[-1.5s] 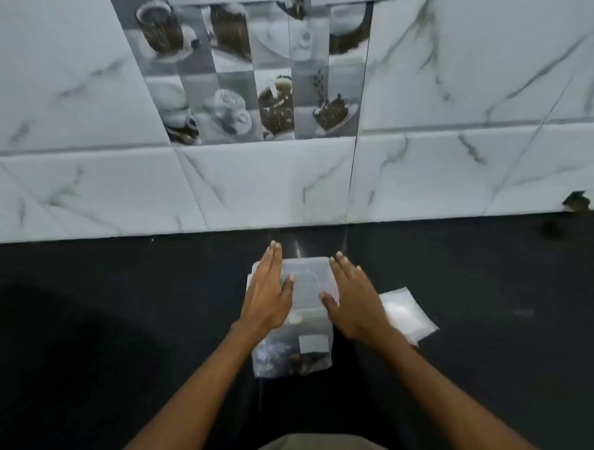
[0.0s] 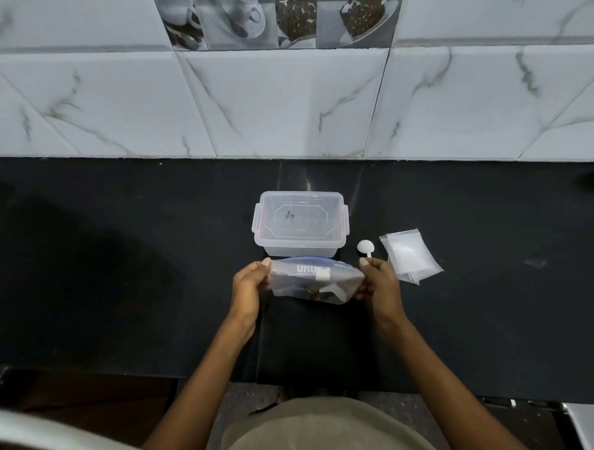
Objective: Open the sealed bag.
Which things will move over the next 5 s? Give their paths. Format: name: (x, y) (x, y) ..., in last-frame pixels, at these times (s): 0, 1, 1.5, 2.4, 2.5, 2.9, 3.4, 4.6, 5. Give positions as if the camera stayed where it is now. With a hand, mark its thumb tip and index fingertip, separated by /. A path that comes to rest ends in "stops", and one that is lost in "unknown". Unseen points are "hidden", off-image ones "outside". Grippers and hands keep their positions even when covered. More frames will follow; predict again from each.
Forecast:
clear zip bag with blue seal, holding black granules: (316, 280) (315, 293) (324, 299) (328, 288) (328, 288) (332, 290) (335, 289) (331, 290) (332, 301)
left hand: (268, 262)/(278, 272) (348, 240)/(347, 223) (347, 251)/(351, 248) (284, 238)/(292, 236) (291, 235)/(299, 232) (308, 233)/(294, 225) (310, 290)/(321, 281) (297, 280)/(309, 265) (332, 309)/(323, 300)
right hand: (361, 262)/(358, 265) (353, 243)/(344, 254) (360, 256)/(355, 250) (364, 248)/(352, 252) (348, 254)/(344, 254) (338, 262)/(338, 267) (345, 260)/(341, 262) (357, 248)/(351, 259) (364, 260)/(360, 276)

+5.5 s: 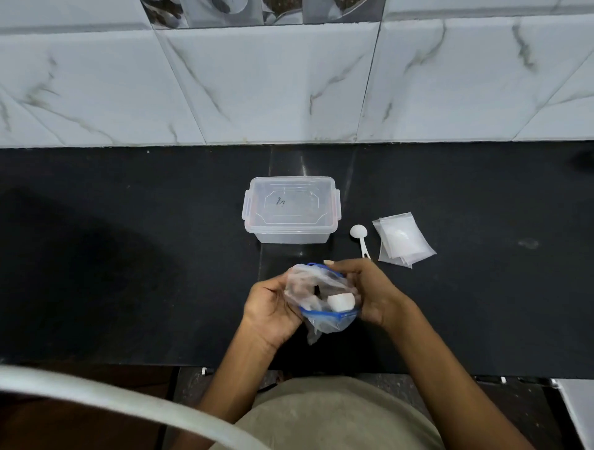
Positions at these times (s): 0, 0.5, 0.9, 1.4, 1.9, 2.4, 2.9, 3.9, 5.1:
clear zip bag with blue seal, holding black granules: (322, 299) (310, 295) (320, 306) (329, 313) (322, 297) (327, 304) (316, 299) (327, 305) (318, 297)
left hand: (297, 277)/(314, 273) (294, 272)/(312, 273) (294, 290)/(301, 285) (304, 292)/(304, 292) (297, 287)/(295, 284) (290, 300)/(305, 296) (292, 310)/(304, 287) (290, 304)/(305, 290) (305, 298)/(310, 273)
right hand: (323, 268)/(313, 273) (323, 274)/(321, 281) (336, 287)/(330, 288) (323, 297)/(326, 281) (340, 294)/(342, 286) (349, 303)/(331, 296) (330, 298)/(343, 286) (352, 300)/(354, 294) (331, 306)/(338, 273)

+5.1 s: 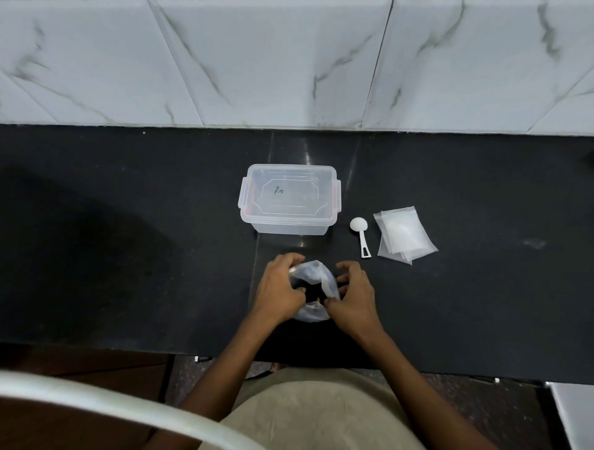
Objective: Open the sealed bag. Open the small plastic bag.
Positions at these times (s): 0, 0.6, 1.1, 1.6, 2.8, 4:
clear zip bag with blue seal, holding black granules: (314, 291) (302, 275) (298, 265) (298, 260) (307, 256) (286, 256)
small clear plastic bag: (407, 233) (407, 233) (407, 233) (407, 233) (407, 233) (385, 238)
left hand: (300, 291)/(306, 266) (274, 265)/(276, 252) (270, 264)/(277, 256) (271, 267)/(290, 241) (290, 261)/(300, 242) (372, 240)/(358, 211)
right hand: (327, 300)/(335, 267) (308, 278)/(333, 256) (308, 264)/(323, 253) (328, 273)/(321, 268) (326, 269)/(320, 253) (392, 241)/(400, 231)

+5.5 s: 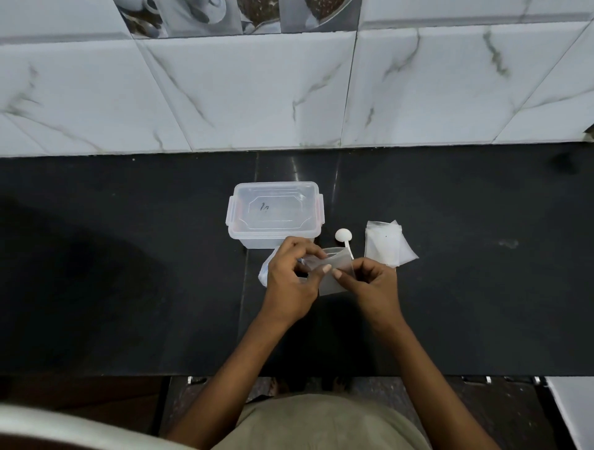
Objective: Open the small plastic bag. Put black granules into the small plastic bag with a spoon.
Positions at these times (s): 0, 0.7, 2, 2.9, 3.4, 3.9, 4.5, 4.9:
small clear plastic bag: (329, 272) (314, 275) (313, 283) (314, 273) (307, 280) (288, 274) (281, 275) (271, 291)
white plastic measuring spoon: (345, 239) (345, 239) (345, 239) (345, 239) (345, 239) (344, 238) (338, 253) (314, 251)
left hand: (329, 264)/(324, 255) (305, 269)/(311, 265) (324, 270)/(323, 242) (317, 288)/(316, 258) (320, 283)/(311, 278) (301, 283)/(293, 271) (297, 284)/(287, 270) (288, 299)/(280, 276)
right hand: (335, 272)/(338, 272) (320, 278)/(319, 269) (323, 277)/(327, 275) (313, 284)/(304, 260) (308, 287)/(300, 288) (348, 256)/(349, 248) (343, 274)/(349, 265) (325, 257)/(322, 253)

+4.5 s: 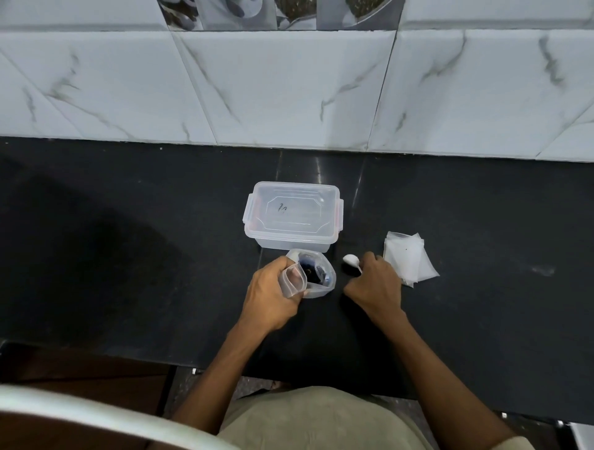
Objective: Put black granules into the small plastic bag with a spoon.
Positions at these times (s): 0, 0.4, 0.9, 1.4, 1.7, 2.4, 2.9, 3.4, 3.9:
clear zip bag with blue seal, holding black granules: (315, 274) (315, 274) (315, 274) (304, 267) (304, 270) (295, 276) (299, 279) (303, 286) (298, 289)
small clear plastic bag: (292, 280) (281, 295) (287, 307) (289, 295) (286, 299) (266, 286) (274, 282) (275, 281) (270, 279)
white plastic measuring spoon: (354, 263) (328, 259) (306, 268) (304, 271) (305, 273) (297, 277) (309, 275) (311, 281) (313, 283)
left hand: (308, 290)/(299, 275) (297, 305)/(291, 280) (294, 315)/(295, 303) (293, 301)/(301, 287) (296, 301)/(301, 290) (283, 278)/(271, 277) (296, 293)/(287, 277) (297, 298)/(288, 277) (290, 294)/(282, 273)
right hand: (356, 284)/(364, 276) (339, 266)/(337, 262) (318, 281)/(323, 280) (317, 285)/(322, 290) (319, 289)/(323, 294) (300, 286)/(308, 288) (319, 289)/(319, 292) (326, 290)/(321, 295) (329, 295)/(331, 300)

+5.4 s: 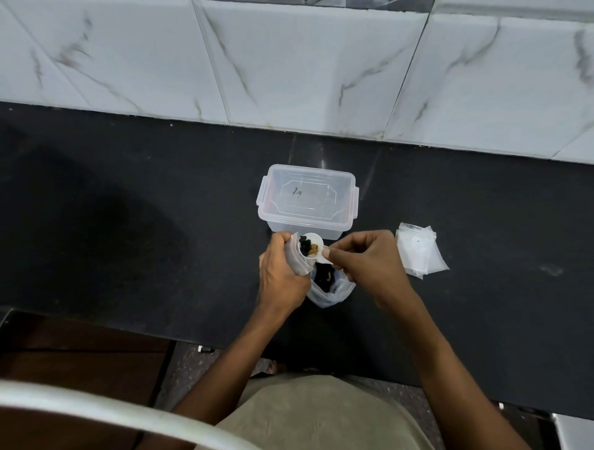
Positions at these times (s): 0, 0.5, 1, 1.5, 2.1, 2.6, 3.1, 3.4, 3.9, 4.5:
clear zip bag with blue seal, holding black granules: (329, 283) (329, 283) (329, 283) (329, 283) (320, 275) (325, 275) (324, 275) (321, 281) stops
small clear plastic bag: (297, 255) (298, 254) (291, 246) (290, 246) (297, 276) (300, 276) (294, 273) (295, 264) (296, 258) (286, 256)
white plastic measuring spoon: (316, 247) (303, 247) (295, 242) (321, 233) (332, 274) (334, 276) (335, 273) (327, 257) (300, 248) (331, 246)
left hand: (316, 260)/(297, 241) (321, 256)/(301, 241) (316, 248)/(298, 238) (316, 248)/(295, 238) (319, 271)/(299, 273) (314, 288)/(310, 274) (312, 279)/(296, 268) (313, 268)/(293, 257) (319, 254)/(299, 242) (306, 255)/(287, 250)
right hand: (327, 251)/(330, 255) (322, 255)/(316, 249) (320, 250)/(312, 246) (337, 246)/(337, 239) (349, 286)/(342, 284) (347, 289)/(338, 279) (355, 282)/(348, 277) (345, 263)/(344, 259) (329, 263)/(317, 257) (350, 256)/(344, 247)

